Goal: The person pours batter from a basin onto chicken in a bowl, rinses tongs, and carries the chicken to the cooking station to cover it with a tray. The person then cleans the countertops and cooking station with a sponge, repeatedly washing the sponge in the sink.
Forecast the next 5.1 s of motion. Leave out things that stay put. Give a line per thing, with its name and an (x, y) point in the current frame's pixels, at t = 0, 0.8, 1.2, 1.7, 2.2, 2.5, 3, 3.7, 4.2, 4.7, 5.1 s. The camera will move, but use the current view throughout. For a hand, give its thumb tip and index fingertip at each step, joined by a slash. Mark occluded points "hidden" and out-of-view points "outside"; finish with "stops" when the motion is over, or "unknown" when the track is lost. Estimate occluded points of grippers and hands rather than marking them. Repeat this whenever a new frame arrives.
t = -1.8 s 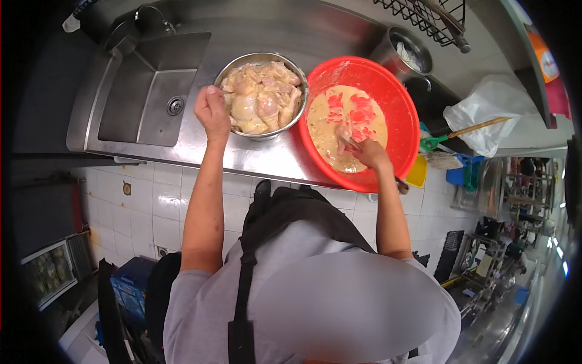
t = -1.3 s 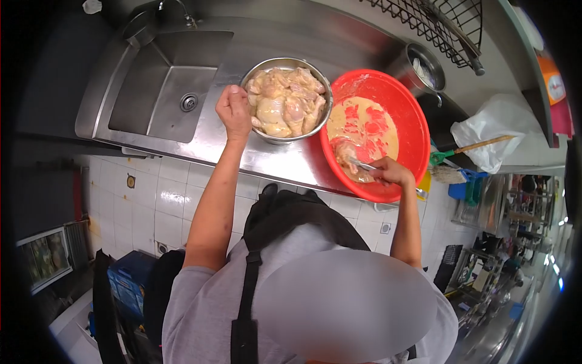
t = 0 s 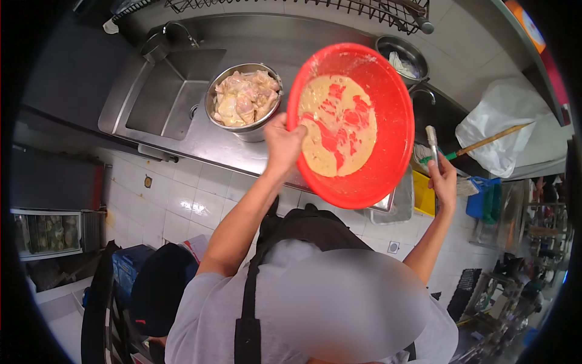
red plastic basin: (350, 126) (115, 140) (101, 142) (97, 102) (122, 75) (121, 76) (121, 74) (121, 66) (127, 67) (122, 71) (146, 56)
metal tongs with blue grip: (436, 164) (302, 96) (294, 107) (264, 111) (153, 48) (197, 80) (184, 24) (175, 44) (179, 49) (217, 42) (234, 56)
left hand: (304, 127)/(306, 118) (75, 211)/(69, 202) (76, 193)/(70, 187) (66, 151)/(63, 143) (85, 141)/(85, 147) (85, 140)/(84, 144) (85, 131)/(84, 139) (85, 130)/(83, 136) (89, 135)/(86, 141) (90, 150)/(88, 155) (105, 144)/(103, 149)
right hand: (430, 162)/(433, 151) (282, 79)/(285, 84) (274, 89)/(282, 98) (255, 119)/(258, 114) (131, 58)/(117, 50) (193, 88)/(183, 90) (163, 29)/(163, 24) (164, 52)/(154, 55) (166, 62)/(164, 63) (207, 51)/(206, 52) (224, 62)/(224, 62)

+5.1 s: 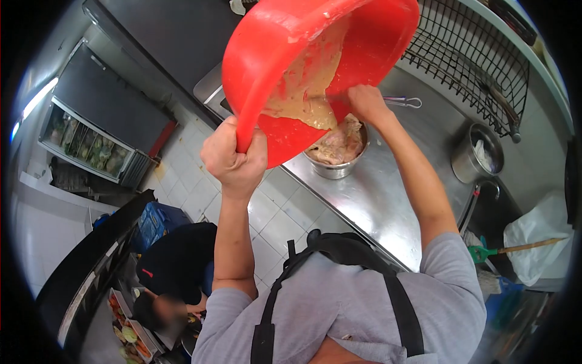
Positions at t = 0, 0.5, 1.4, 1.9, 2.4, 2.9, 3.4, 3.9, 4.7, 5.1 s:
red plastic basin: (311, 69) (311, 69) (299, 72) (296, 82) (289, 77) (282, 77) (258, 84) (239, 97) (267, 95) (272, 106)
metal tongs with blue grip: (364, 99) (340, 102) (353, 108) (351, 121) (361, 128) (367, 140) (374, 146) (365, 171) (313, 125) (262, 98)
left hand: (248, 128)/(248, 132) (242, 113)/(240, 121) (238, 118)/(238, 125) (232, 134)/(232, 134) (233, 121)/(232, 128) (230, 117)/(233, 121) (210, 122)/(211, 119) (205, 119)/(201, 116) (247, 95)/(246, 92) (249, 104)/(251, 101)
right hand: (354, 100)/(353, 100) (325, 107)/(326, 103) (341, 112)/(340, 107) (338, 123)/(334, 117) (347, 127)/(348, 125) (355, 140)/(353, 136) (365, 141)/(367, 139) (359, 156)/(358, 162) (323, 106)/(317, 110) (269, 84)/(266, 91)

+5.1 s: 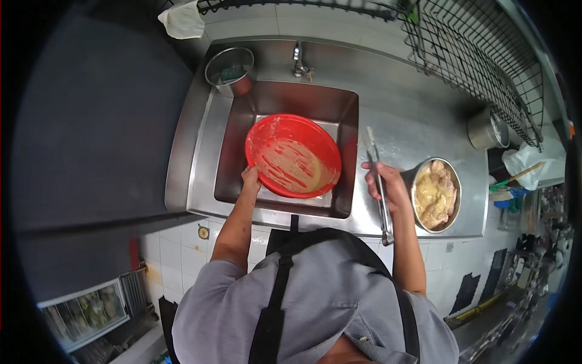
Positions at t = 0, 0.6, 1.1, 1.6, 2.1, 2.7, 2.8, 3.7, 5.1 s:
metal tongs with blue grip: (378, 186) (320, 152) (308, 130) (279, 130) (274, 132) (287, 136) (287, 133) (288, 101) (319, 148)
left hand: (260, 167)/(258, 160) (298, 84)/(299, 74) (297, 113)/(300, 117) (282, 129)/(281, 122) (279, 139)/(276, 125) (281, 138)/(281, 119) (283, 138)/(282, 121) (289, 95)/(295, 95) (296, 87)/(296, 88)
right hand: (380, 162)/(366, 168) (319, 132)/(310, 142) (304, 109)/(299, 117) (294, 97)/(293, 103) (286, 100)/(292, 105) (295, 97)/(296, 103) (295, 88)/(290, 96) (294, 102)/(298, 101) (327, 162)/(328, 154)

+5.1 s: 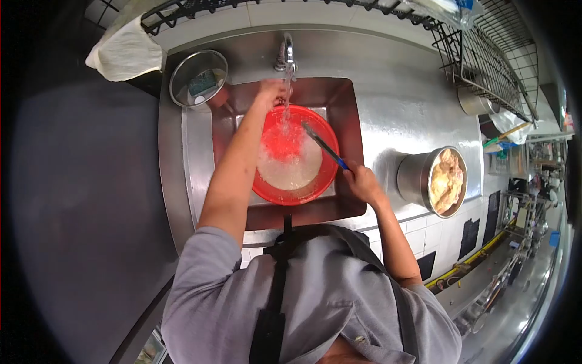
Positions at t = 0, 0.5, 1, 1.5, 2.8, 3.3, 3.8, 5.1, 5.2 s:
steel bowl of chicken: (436, 181) (436, 181) (436, 181) (440, 180) (478, 216) (468, 308) (449, 353) outside outside
metal tongs with blue grip: (335, 157) (366, 203) (412, 249) (467, 205) (485, 252) (449, 344) outside (470, 359) (488, 344)
chrome faucet handle: (283, 66) (275, 65) (300, 71) (300, 71) hidden hidden hidden hidden hidden
left hand: (286, 83)/(287, 84) (290, 60)/(300, 61) (293, 156)/(289, 143) (437, 173)/(436, 169) (500, 188)/(494, 188) (490, 298)/(488, 294) (464, 355)/(464, 349) (476, 267)/(476, 265) (481, 261)/(480, 260)
right hand: (347, 171)/(345, 160) (373, 228)/(379, 221) (412, 270)/(410, 270) (463, 216)/(459, 215) (482, 247)/(477, 248) (452, 332)/(450, 329) outside/(425, 363) (474, 353)/(471, 354) (490, 340)/(488, 340)

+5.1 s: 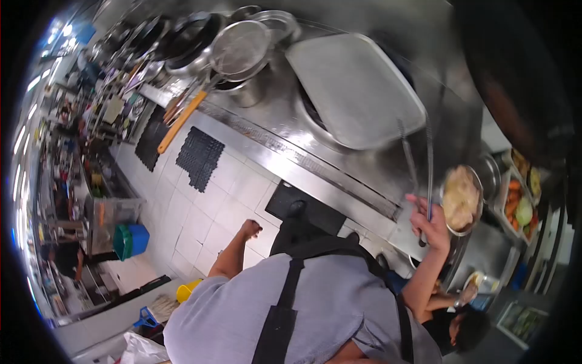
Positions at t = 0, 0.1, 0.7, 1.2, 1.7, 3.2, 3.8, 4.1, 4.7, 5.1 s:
metal tongs with blue grip: (419, 182) (359, 144) (184, 102) (178, 106) (178, 106) hidden hidden hidden hidden hidden
rectangular metal tray: (356, 89) (356, 89) (356, 89) (356, 89) (356, 89) (412, 223) (464, 270) (501, 276) (482, 214) (468, 196)
left hand: (261, 227)/(260, 228) (250, 228)/(250, 230) (222, 245)/(224, 245) (229, 240)/(230, 240) (309, 165)/(316, 168) (312, 281)/(322, 275) (351, 264)/(355, 260) (307, 215)/(307, 214) (268, 207)/(267, 209) (277, 210)/(276, 212)
right hand: (414, 216)/(411, 200) (357, 180)/(354, 163) (192, 78)/(194, 79) (186, 93)/(184, 99) (354, 252)/(349, 254) (376, 340)/(381, 324) (425, 333)/(440, 332) (461, 328)/(472, 327) (479, 208)/(488, 201) (464, 189)/(471, 187)

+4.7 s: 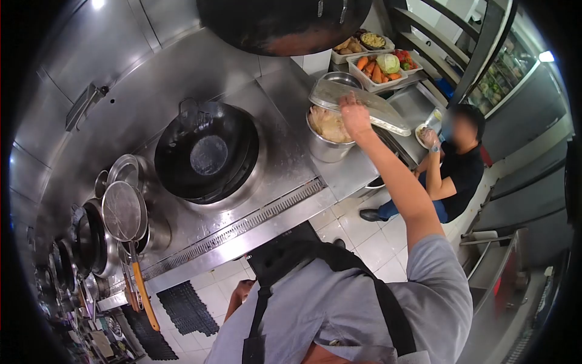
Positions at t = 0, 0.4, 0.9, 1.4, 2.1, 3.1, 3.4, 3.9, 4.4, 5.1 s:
steel bowl of chicken: (329, 133) (329, 133) (329, 133) (329, 133) (329, 120) (317, 104) (317, 99) hidden hidden (306, 94)
rectangular metal tray: (362, 106) (343, 112) (341, 108) (341, 106) (332, 96) (329, 86) (331, 87) (321, 92) (332, 113) (305, 133)
left hand: (256, 282)/(257, 284) (261, 277)/(263, 278) (271, 263)/(271, 264) (319, 166)/(318, 162) (320, 120)/(318, 120) (304, 102)/(303, 100) (305, 106)/(307, 105) (302, 118)/(302, 113) (324, 157)/(326, 146) (268, 217)/(272, 204)
right hand: (346, 110)/(346, 99) (327, 115)/(330, 108) (317, 115)/(316, 107) (382, 121)/(388, 125) (355, 113)/(354, 110) (341, 98)/(339, 97) (341, 100)/(341, 98) (330, 120)/(336, 109) (367, 151)/(364, 138) (376, 208)/(373, 199)

